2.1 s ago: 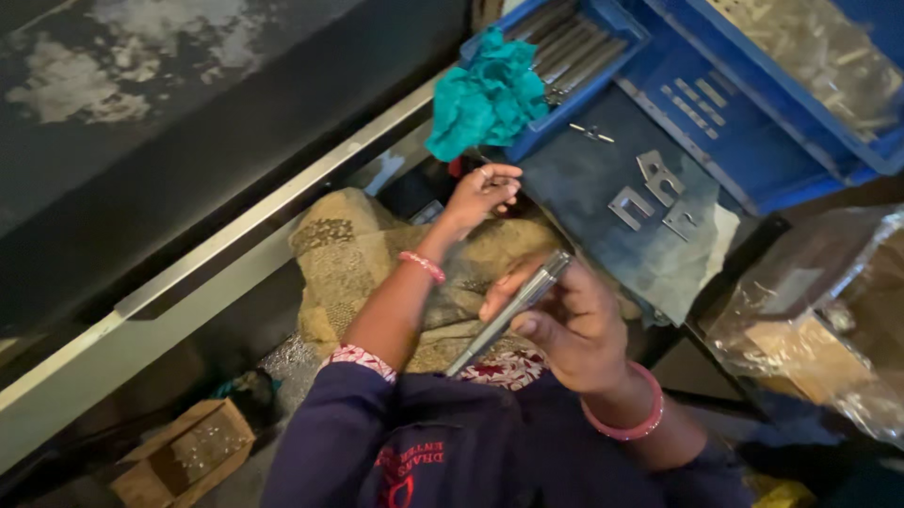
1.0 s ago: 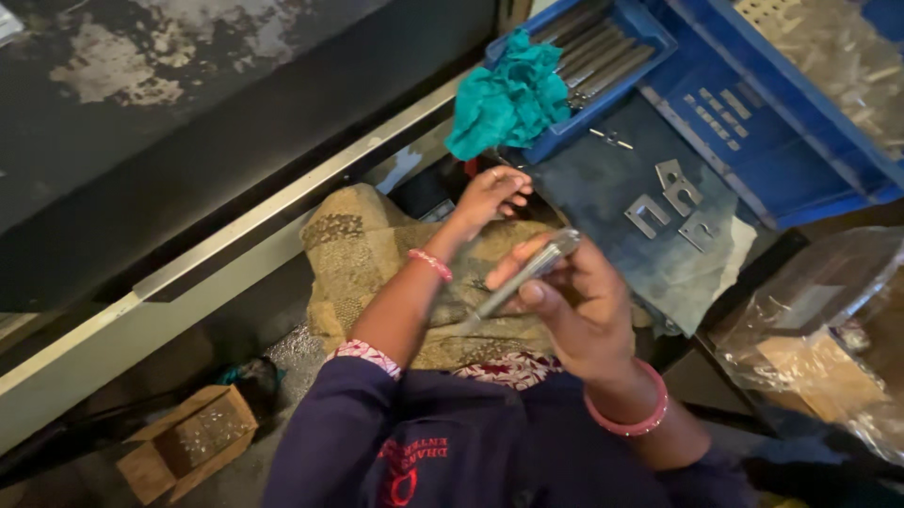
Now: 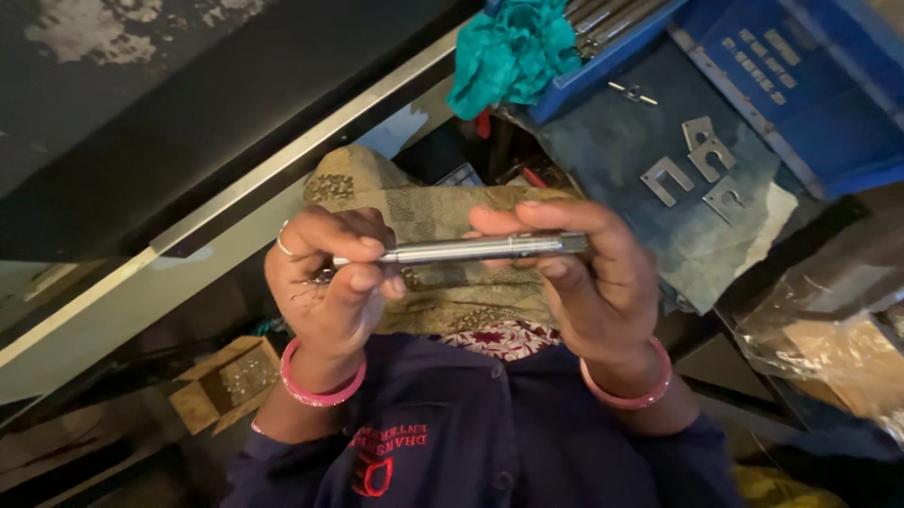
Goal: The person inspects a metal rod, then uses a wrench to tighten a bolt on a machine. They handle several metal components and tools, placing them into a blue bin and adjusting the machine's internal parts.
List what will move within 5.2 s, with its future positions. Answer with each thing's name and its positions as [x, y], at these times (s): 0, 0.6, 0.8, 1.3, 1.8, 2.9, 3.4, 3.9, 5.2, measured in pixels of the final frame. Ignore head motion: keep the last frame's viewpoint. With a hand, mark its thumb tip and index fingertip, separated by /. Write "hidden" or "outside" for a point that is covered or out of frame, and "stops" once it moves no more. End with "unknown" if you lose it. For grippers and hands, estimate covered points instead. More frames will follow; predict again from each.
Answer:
shiny machined steel shaft: [460, 250] [409, 266] [403, 267] [399, 267] [399, 268] [394, 267] [398, 265] [392, 277] [419, 279]
small dark curl of metal swarf: [319, 277] [266, 307] [259, 306] [256, 304] [254, 306] [252, 301] [256, 296] [265, 312] [297, 332]
left hand: [361, 277]/[365, 251] [310, 306]/[307, 270] [302, 307]/[300, 268] [293, 308]/[297, 270] [293, 314]/[291, 272] [283, 302]/[295, 271] [281, 292]/[295, 280] [306, 319]/[305, 288] [367, 340]/[329, 297]
right hand: [553, 263]/[532, 206] [524, 269]/[492, 220] [518, 265]/[487, 217] [512, 266]/[479, 222] [510, 261]/[482, 220] [496, 268]/[473, 225] [495, 271]/[473, 221] [511, 252]/[475, 236] [542, 235]/[489, 211]

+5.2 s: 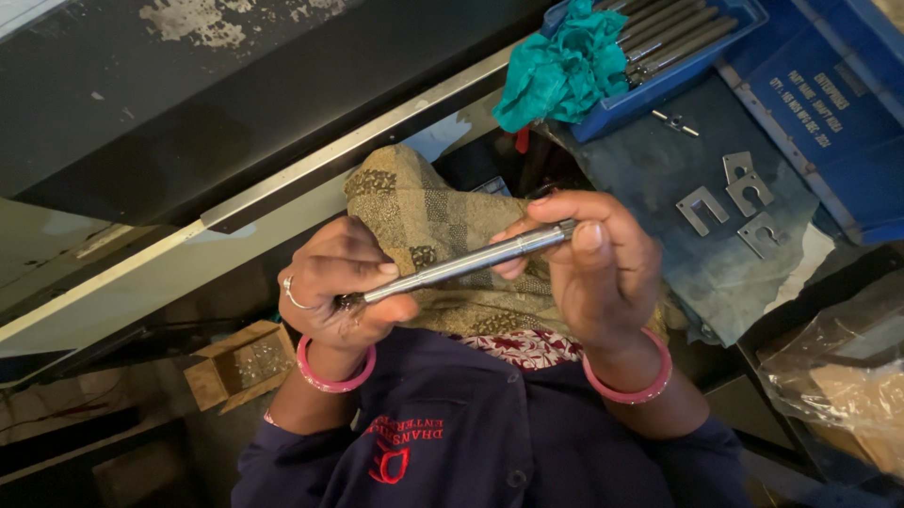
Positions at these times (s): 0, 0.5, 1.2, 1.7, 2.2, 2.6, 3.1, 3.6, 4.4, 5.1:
shiny machined steel shaft: [469, 262] [479, 251] [469, 254] [479, 259] [487, 249] [494, 250] [511, 240] [538, 228] [903, 79] outside
small dark curl of metal swarf: [347, 301] [342, 294] [330, 300] [344, 292] [356, 285] [361, 277] [396, 268] [423, 247] [590, 182] [663, 180]
left hand: [413, 316]/[379, 272] [403, 293]/[368, 268] [397, 288]/[358, 268] [431, 296]/[401, 285] [427, 266]/[390, 257] [433, 261]/[401, 249] [471, 255]/[440, 239] [469, 233]/[460, 227] [606, 189]/[611, 172] [666, 187]/[678, 172]
right hand: [594, 231]/[542, 205] [568, 251]/[551, 218] [562, 240]/[562, 220] [567, 240]/[558, 223] [571, 258]/[572, 234] [553, 259]/[557, 234] [542, 249]/[545, 225] [572, 232]/[567, 217] outside outside

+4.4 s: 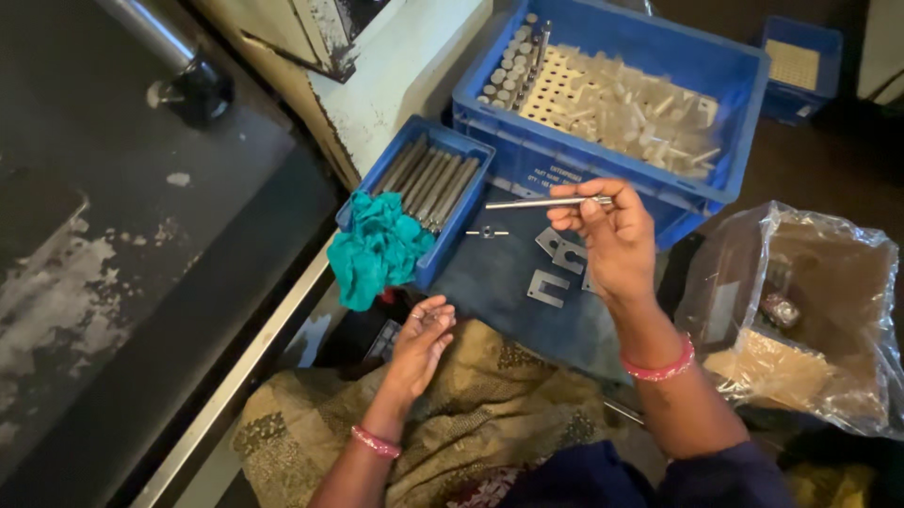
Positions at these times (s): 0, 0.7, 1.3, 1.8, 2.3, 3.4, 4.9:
shiny machined steel shaft: [548, 202] [565, 24] [536, 68] [528, 57] [531, 47] hidden hidden
small dark curl of metal swarf: [429, 319] [480, 288] [484, 292] [492, 291] [490, 289] hidden hidden
left hand: [444, 319]/[441, 301] [484, 293]/[488, 275] [485, 291]/[492, 279] [491, 290]/[498, 278] [493, 290]/[499, 277] [436, 269]/[448, 247] [437, 285]/[448, 258]
right hand: [588, 198]/[583, 187] [583, 12]/[581, 18] [545, 51]/[551, 57] [542, 59]/[526, 31] [546, 51]/[540, 38] [534, 55]/[532, 46] [474, 161]/[452, 154]

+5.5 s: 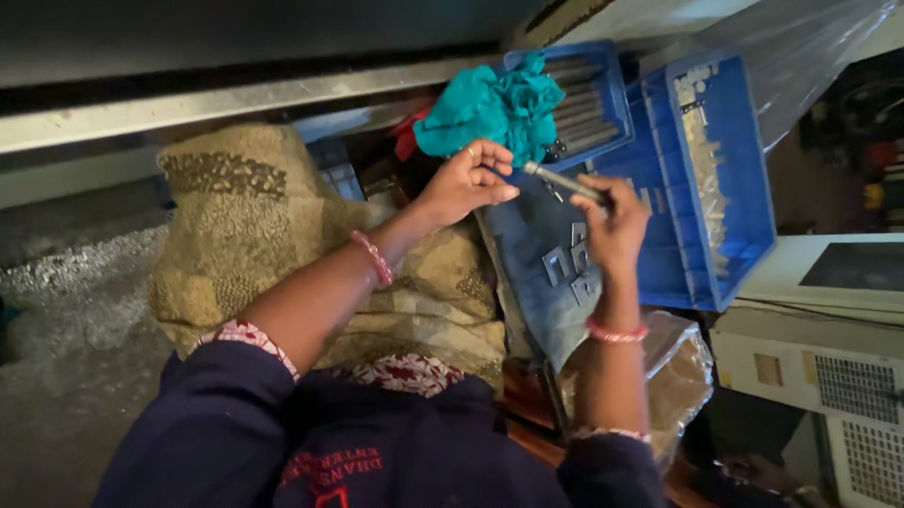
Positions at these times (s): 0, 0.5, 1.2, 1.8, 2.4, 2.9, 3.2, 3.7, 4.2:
dull grey steel rod: [568, 185] [532, 220] [612, 213] [582, 165] [568, 187] stops
left hand: [508, 192]/[506, 161] [509, 234]/[496, 200] [495, 185]/[476, 172] [480, 161]/[466, 154] [477, 164]/[465, 158] [476, 164]/[464, 158] [471, 164]/[459, 157] stops
right hand: [577, 196]/[586, 183] [556, 227]/[562, 220] [632, 217]/[637, 219] [586, 161]/[587, 159] [586, 174]/[589, 174] [580, 177]/[582, 172] [583, 171]/[586, 170] [578, 170]/[580, 168] [582, 166]/[590, 168]

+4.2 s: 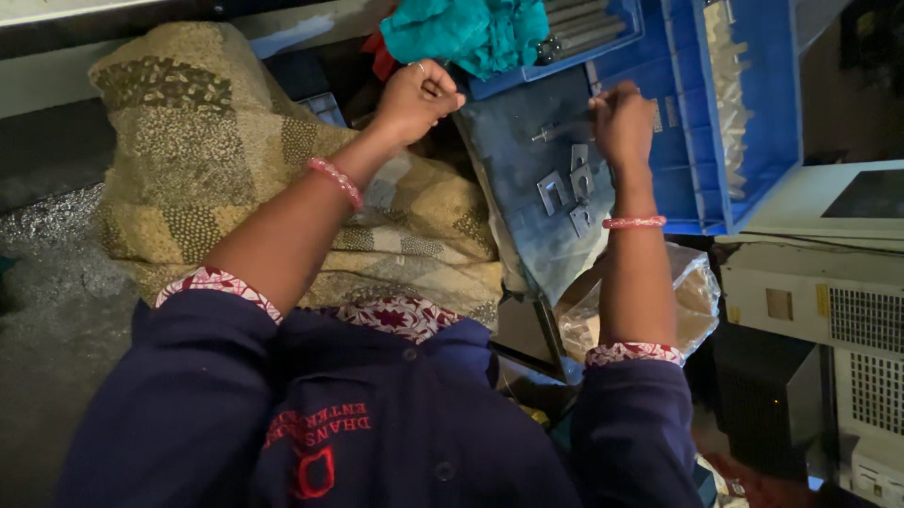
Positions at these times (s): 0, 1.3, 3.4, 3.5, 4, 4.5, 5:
dull grey steel rod: [576, 123] [540, 166] stops
small double-ended plug gauge: [545, 134] [563, 139] stops
left hand: [464, 99]/[450, 93] [462, 104]/[451, 96] [445, 105]/[437, 97] [443, 109]/[435, 100] [384, 80]/[376, 70] outside outside
right hand: [596, 99]/[605, 101] [537, 177]/[550, 170] outside [870, 145]/[882, 136] [688, 161]/[743, 156] unknown

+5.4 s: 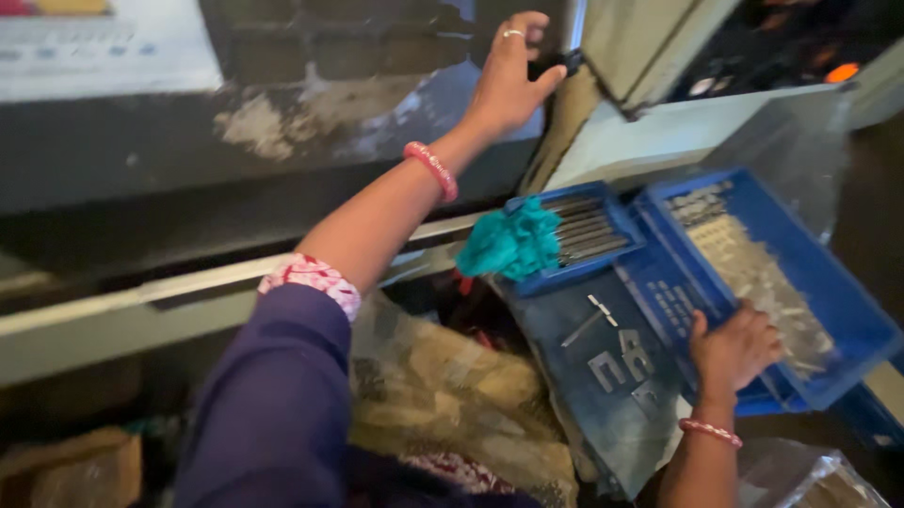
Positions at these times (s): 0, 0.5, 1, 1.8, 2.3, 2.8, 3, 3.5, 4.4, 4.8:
dark sliding machine door with steel handle: [275, 120] [305, 90] [276, 73] [252, 49] [272, 36] [244, 35] [224, 34] [212, 23] [221, 5] [227, 7]
left hand: [559, 72]/[539, 20] [586, 43]/[563, 0] [561, 39]/outside [549, 35]/outside [551, 48]/[536, 10] [529, 48]/[513, 8] [513, 49]/[497, 11] [498, 50]/[482, 12] stops
right hand: [697, 315]/[747, 310] [684, 318]/[732, 308] [706, 315]/[747, 311] [750, 81]/[762, 83] [753, 92]/[765, 93] [757, 94]/[770, 97] [756, 94]/[770, 94] [757, 97]/[770, 99] stops

